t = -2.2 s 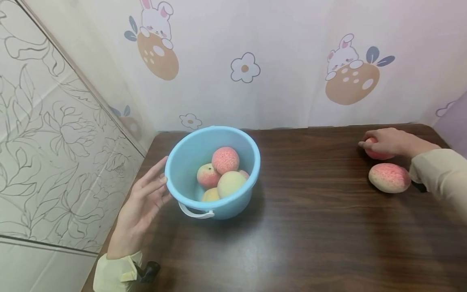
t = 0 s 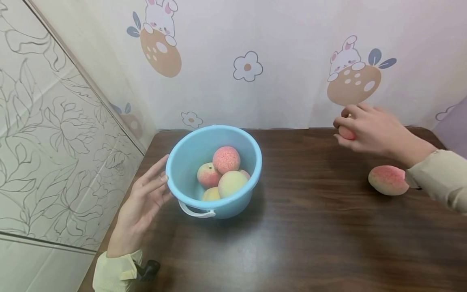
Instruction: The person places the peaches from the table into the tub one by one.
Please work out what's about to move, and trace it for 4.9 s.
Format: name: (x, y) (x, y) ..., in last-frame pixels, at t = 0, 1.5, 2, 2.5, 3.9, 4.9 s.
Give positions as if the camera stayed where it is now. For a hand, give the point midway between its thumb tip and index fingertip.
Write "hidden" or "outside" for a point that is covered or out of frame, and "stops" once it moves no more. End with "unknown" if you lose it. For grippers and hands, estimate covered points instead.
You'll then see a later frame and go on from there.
round pink peach: (350, 131) (280, 127) (254, 129) (228, 144) (202, 179) (199, 180)
right hand: (347, 133) (278, 128) (252, 131) (228, 145) (205, 188) (205, 181)

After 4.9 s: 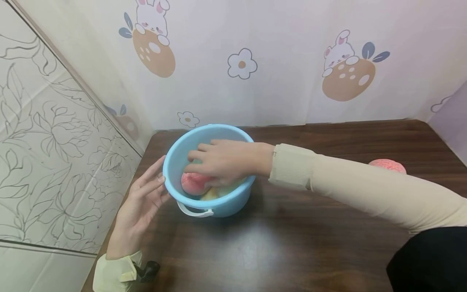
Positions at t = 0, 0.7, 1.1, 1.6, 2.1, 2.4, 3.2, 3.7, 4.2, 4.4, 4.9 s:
oval pink and cream peach: (386, 172) (386, 172) (386, 172) (386, 172) (386, 172) (386, 172) (386, 172) (384, 173) (382, 171) (380, 171) (373, 164)
right hand: (202, 180) (228, 165) (261, 161) (304, 164) (343, 174) (366, 178) (392, 167) (380, 167) (374, 170) (373, 170) (364, 163)

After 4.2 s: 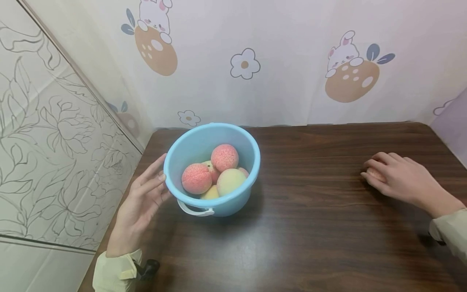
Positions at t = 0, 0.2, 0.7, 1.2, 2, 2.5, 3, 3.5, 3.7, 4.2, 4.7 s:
oval pink and cream peach: (383, 174) (381, 174) (375, 168) (346, 154) (277, 134) (245, 136) (216, 149) (212, 159) stops
right hand: (375, 173) (374, 173) (365, 165) (338, 153) (272, 135) (241, 138) (212, 154) (204, 169) (202, 168) (221, 145) (245, 134)

